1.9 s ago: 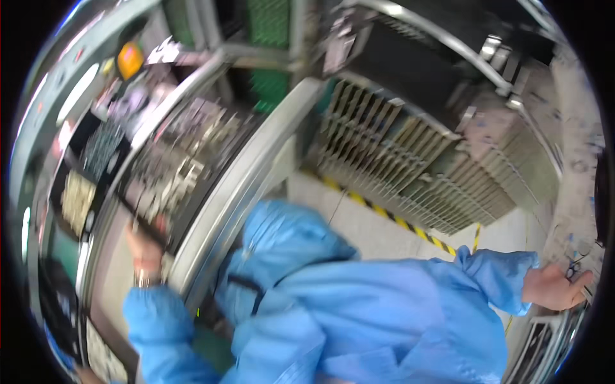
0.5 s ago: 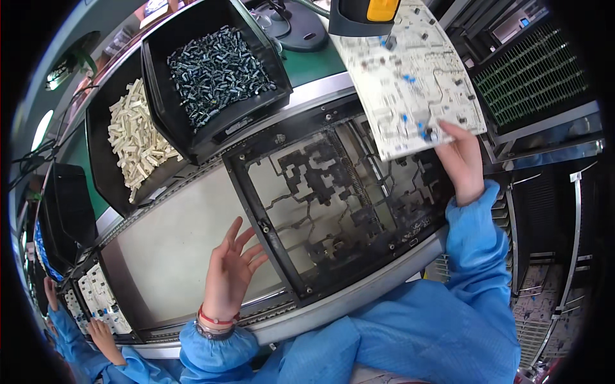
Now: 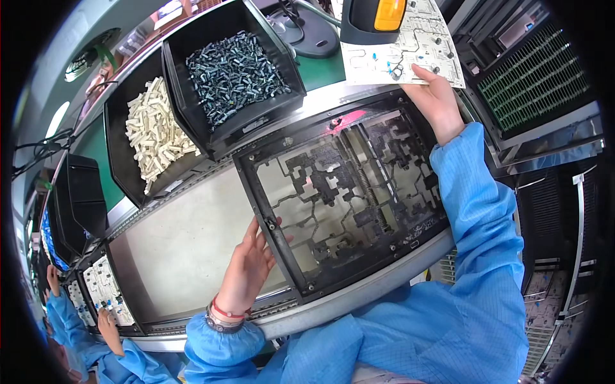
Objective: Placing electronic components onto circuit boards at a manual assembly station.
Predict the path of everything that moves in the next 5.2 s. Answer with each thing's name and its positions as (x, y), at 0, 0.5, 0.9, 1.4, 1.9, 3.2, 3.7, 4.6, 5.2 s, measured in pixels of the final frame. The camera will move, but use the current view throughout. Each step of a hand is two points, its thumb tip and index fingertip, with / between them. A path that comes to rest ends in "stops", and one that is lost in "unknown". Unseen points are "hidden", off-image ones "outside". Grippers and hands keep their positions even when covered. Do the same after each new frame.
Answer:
white circuit board: (408, 38) (453, 109) (387, 179) (372, 193) (357, 194) (361, 195) (349, 204) stops
black board carrier frame: (346, 192) (350, 201) (361, 200) (351, 206) stops
left hand: (250, 235)/(266, 214) (257, 242)/(270, 214) (266, 243)/(272, 214) (233, 258)/(232, 216) (274, 266)/(240, 215) (382, 173)/(377, 135) (314, 308)/(322, 278) (295, 254)/(307, 238) (258, 192)/(269, 175)
right hand: (406, 85)/(406, 69) (506, 164)/(497, 153) (463, 160)/(451, 145) (428, 151)/(414, 135) (424, 150)/(425, 133) (396, 108)/(404, 109) (406, 249)/(395, 245) (463, 210)/(454, 204) (351, 133)/(339, 118)

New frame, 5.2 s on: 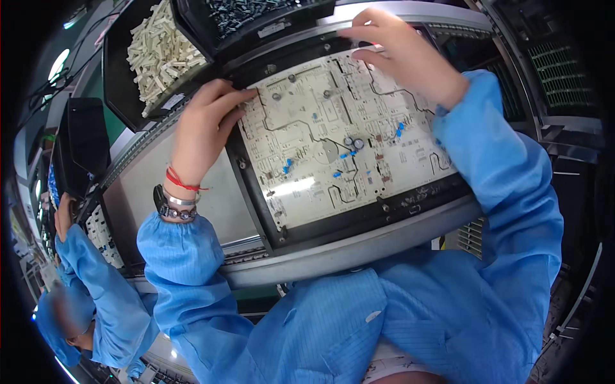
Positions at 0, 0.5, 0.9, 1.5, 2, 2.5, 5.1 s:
left hand: (237, 113)/(250, 94) (220, 131)/(243, 110) (175, 73)/(178, 64) (233, 155)/(208, 133) (261, 166)/(259, 150) (255, 166)/(259, 148) (307, 130)/(324, 98)
right hand: (356, 54)/(342, 34) (326, 55)/(330, 49) (264, 6)/(259, 6) (273, 33)/(265, 27) (319, 202)/(308, 195) (319, 207)/(307, 204) outside

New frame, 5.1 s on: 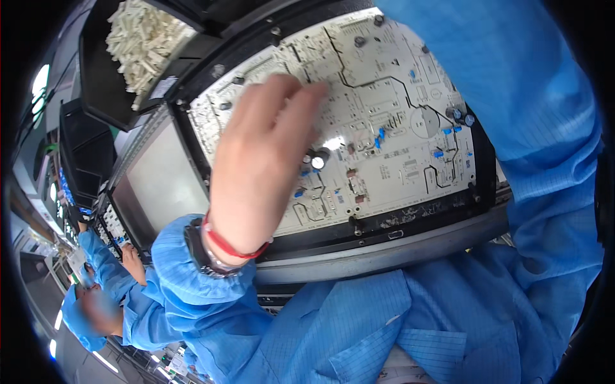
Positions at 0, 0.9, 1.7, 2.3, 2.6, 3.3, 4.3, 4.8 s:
white circuit board: (341, 125) (341, 125) (341, 125) (341, 125) (341, 125) (341, 125) (351, 224) (233, 337)
black board carrier frame: (341, 132) (341, 132) (341, 132) (341, 132) (341, 132) (341, 132) (351, 233) (238, 334)
black board carrier frame: hidden hidden hidden hidden hidden hidden (322, 344) (326, 294)
left hand: (301, 133)/(321, 93) (159, 42)/(166, 24) (174, 67)/(178, 45) (300, 173)/(309, 118) (456, 131)/(449, 64) (478, 95)/(486, 63) (208, 301)/(191, 293) (265, 298)/(260, 295)
right hand: outside outside (428, 179)/(425, 173) (429, 186)/(428, 181) (463, 172)/(455, 162) (556, 78)/(550, 68) (468, 100)/(483, 100) (330, 97)/(345, 94)

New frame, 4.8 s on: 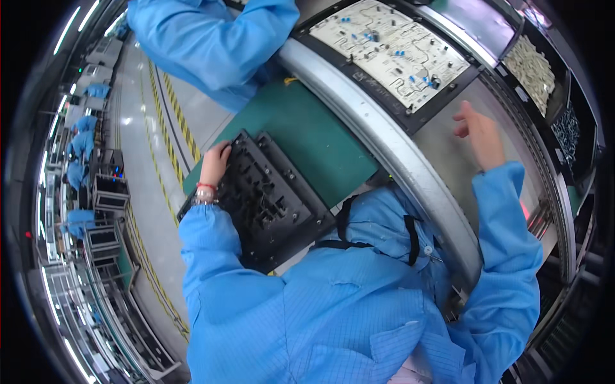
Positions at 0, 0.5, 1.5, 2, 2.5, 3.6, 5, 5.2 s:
black board carrier frame: (258, 204) (218, 163) (455, 198) (454, 187) (481, 177) (467, 183) (443, 137) (442, 134)
white circuit board: hidden hidden hidden hidden hidden outside (549, 171) (549, 167)
left hand: (229, 146)/(228, 142) (234, 158)/(240, 133) (416, 103)/(431, 123) (417, 98)/(428, 117) (425, 94)/(433, 115) (420, 107)/(433, 122) (386, 59)/(403, 77) (391, 62)/(407, 81)
right hand: (464, 104)/(457, 121) (372, 205)/(369, 141) (531, 256)/(517, 244) (523, 244)/(514, 233) unknown

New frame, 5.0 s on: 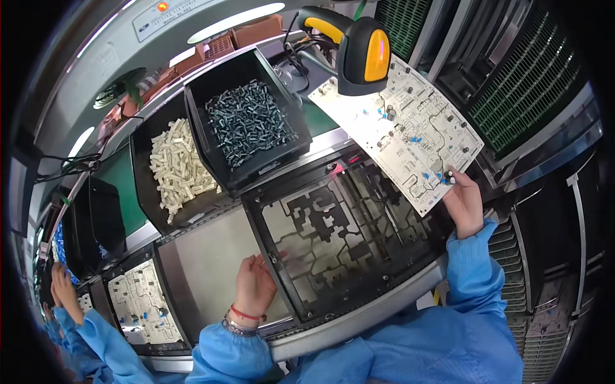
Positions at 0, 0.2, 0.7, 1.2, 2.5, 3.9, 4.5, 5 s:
white circuit board: (404, 130) (400, 126) (406, 119) (394, 78) (377, 221) (354, 230) (347, 233) (347, 233)
left hand: (252, 257)/(275, 248) (256, 253)/(279, 245) (257, 258)/(279, 249) (255, 259)/(276, 250) (246, 260)/(243, 235) (322, 316)/(325, 280) (306, 305)/(319, 271) (280, 223)/(286, 197)
right hand: (453, 168)/(442, 155) (445, 159)/(435, 147) (442, 150)/(430, 139) (387, 124)/(383, 112) (433, 182)/(420, 179) (402, 269)/(391, 264) (446, 247)/(431, 227) (444, 225)/(434, 224)

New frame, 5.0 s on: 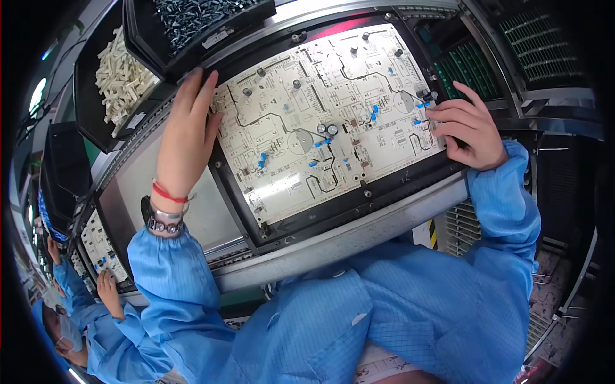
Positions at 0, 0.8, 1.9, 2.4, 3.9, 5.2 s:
small dark capacitor: hidden hidden hidden hidden (250, 211) (237, 219)
left hand: (218, 113)/(221, 76) (220, 117)/(230, 97) (147, 82)/(147, 71) (131, 84)/(132, 79) (179, 156)/(194, 150) (179, 159)/(191, 143)
right hand: (452, 138)/(440, 132) (306, 51)/(315, 47) (246, 4)/outside (218, 20)/(223, 16) (282, 193)/(266, 195) (253, 224)/(237, 225)

